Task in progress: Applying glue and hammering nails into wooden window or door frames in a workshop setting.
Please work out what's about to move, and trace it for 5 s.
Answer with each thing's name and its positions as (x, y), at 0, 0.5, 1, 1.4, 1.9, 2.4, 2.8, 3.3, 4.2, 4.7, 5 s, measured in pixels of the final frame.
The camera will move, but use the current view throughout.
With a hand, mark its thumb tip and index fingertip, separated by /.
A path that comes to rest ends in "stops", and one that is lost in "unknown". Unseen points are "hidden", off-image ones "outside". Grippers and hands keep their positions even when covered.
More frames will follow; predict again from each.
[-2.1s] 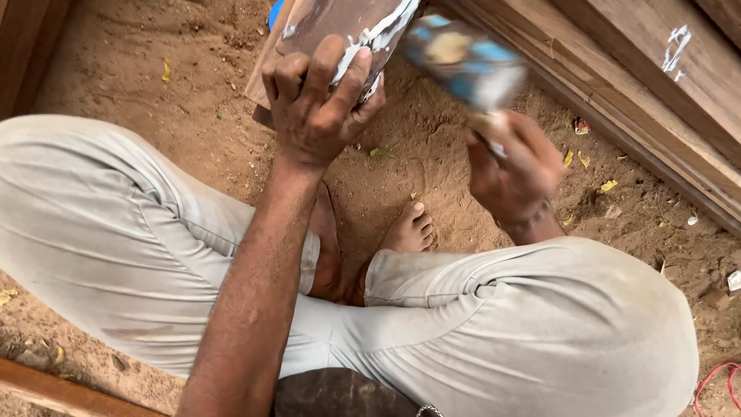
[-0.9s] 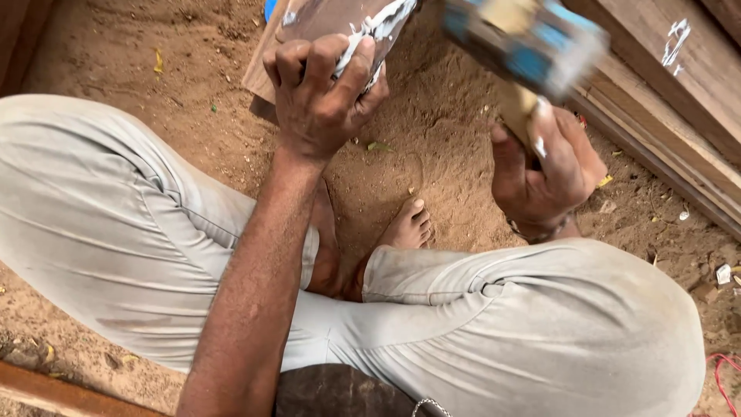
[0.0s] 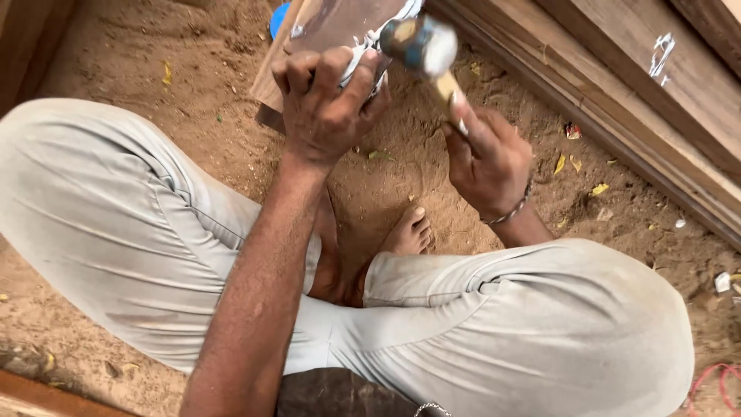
small sledge hammer with blue head and wooden handle: (445, 86) (466, 75) (495, 86) (506, 61) (498, 84) (482, 96) (461, 86) (456, 87) (455, 85) (456, 95) (453, 92)
dark wooden plank smeared with glue: (342, 25) (347, 19) (345, 24) (352, 6) outside outside outside outside outside outside outside
left hand: (382, 75)/(368, 53) (383, 75)/(370, 56) (380, 77)/(368, 55) (377, 76)/(361, 33) (372, 72)/(364, 37) (392, 80)/(366, 37) (385, 76)/(366, 36) (388, 72)/(367, 38) (388, 63)/(377, 36) (387, 71)/(387, 41) (381, 69)/(382, 32)
right hand: (455, 121)/(467, 100) (467, 121)/(479, 98) (482, 125)/(500, 99) (504, 118)/(526, 54) (516, 127)/(502, 72) (485, 143)/(490, 91) (452, 135)/(474, 83) (448, 141)/(473, 95) (447, 138)/(471, 95) (447, 148)/(471, 102) (447, 144)/(473, 94)

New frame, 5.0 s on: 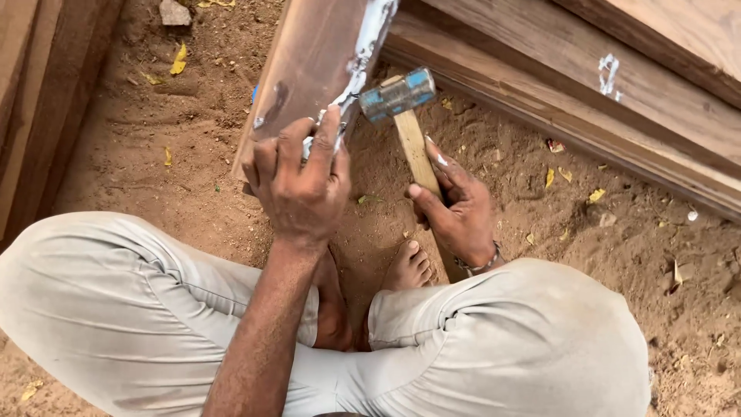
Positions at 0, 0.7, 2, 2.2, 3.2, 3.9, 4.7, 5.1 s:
small sledge hammer with blue head and wooden handle: (412, 145) (509, 145) (554, 53) stops
dark wooden plank smeared with glue: (322, 67) (340, 60) (335, 44) (325, 42) (319, 39) (331, 38) (332, 60) (332, 73)
left hand: (340, 138)/(331, 111) (344, 139)/(324, 114) (342, 156)/(322, 136) (338, 170)/(312, 142) (309, 164)/(315, 143) (304, 176)/(315, 150) (280, 166)/(292, 159) (299, 110)/outside
right hand: (415, 191)/(431, 144) (499, 184)/(527, 147) (371, 86)/(397, 29) (370, 87)/(394, 33) (360, 89)/(387, 23) (361, 103)/(392, 31) (363, 98)/(384, 18) (368, 97)/(386, 23)

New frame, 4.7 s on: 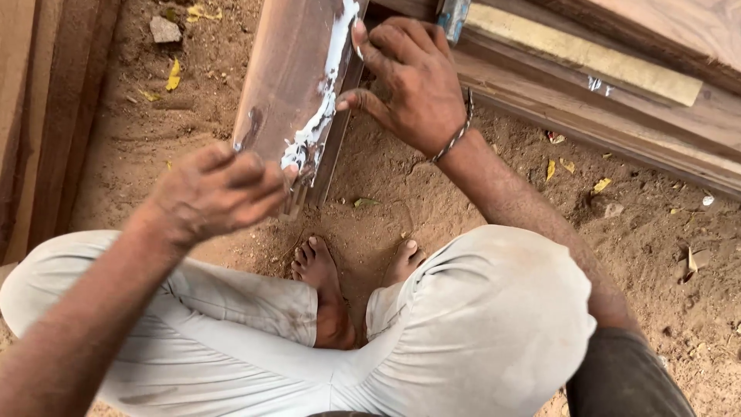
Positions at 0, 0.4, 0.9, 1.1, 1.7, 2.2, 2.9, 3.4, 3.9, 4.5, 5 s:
dark wooden plank smeared with glue: (299, 81) (299, 94) (298, 78) (299, 73) (300, 77) (304, 68) (305, 74) (306, 77) (303, 77) (309, 82) (292, 100)
left hand: (266, 179)/(278, 171) (271, 131)/(204, 23) (334, 110)/(252, 56) (333, 107)/(247, 50) (341, 109)/(252, 48) (341, 107)/(250, 50) (339, 111)/(256, 58) (338, 113)/(249, 47) (338, 109)/(252, 42) (331, 113)/(251, 35) (294, 96)/(256, 51)
right hand: (343, 107)/(356, 27) (348, 106)/(359, 32) (389, 71)/(358, 40) (398, 59)/(364, 31) (397, 68)/(356, 22) (399, 58)/(360, 9) (413, 32)/outside (388, 84)/(351, 65) (362, 112)/(362, 54) (388, 90)/(372, 40) (442, 114)/(455, 62)

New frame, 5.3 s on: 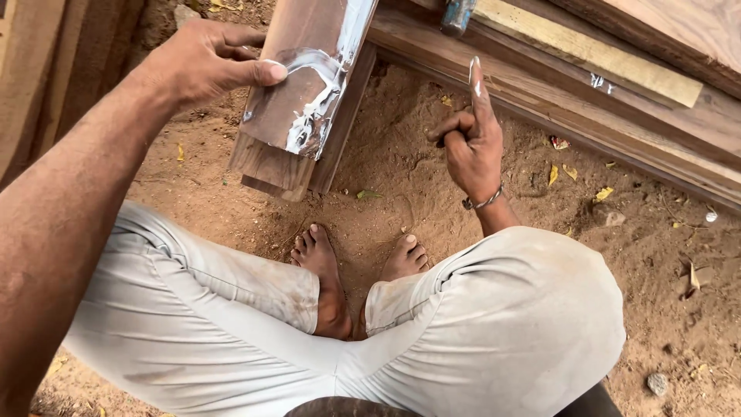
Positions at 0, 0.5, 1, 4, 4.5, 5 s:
dark wooden plank smeared with glue: (310, 64) (311, 43) (311, 43) hidden hidden hidden
small metal nails: hidden hidden (444, 115) outside hidden hidden
left hand: (285, 81)/(275, 42) (252, 102)/(261, 29) (381, 76)/(442, 64) outside outside outside
right hand: (452, 125)/(474, 69) (452, 151)/(497, 94) (452, 126)/(549, 29) outside outside outside

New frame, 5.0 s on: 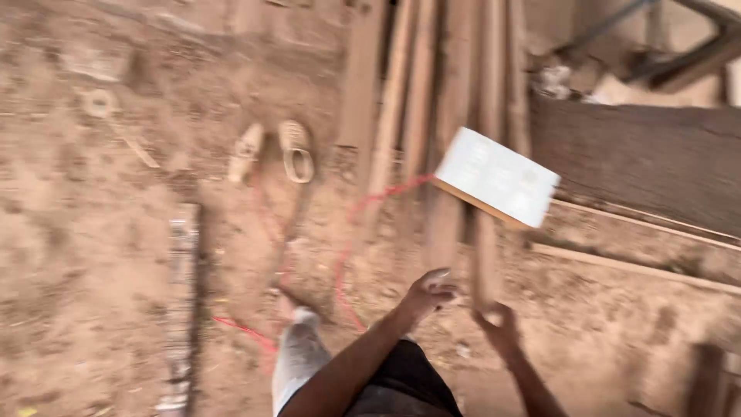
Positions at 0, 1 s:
left hand: (435, 285)/(442, 269) outside
right hand: (473, 313)/(492, 305) (284, 20)/(294, 32)

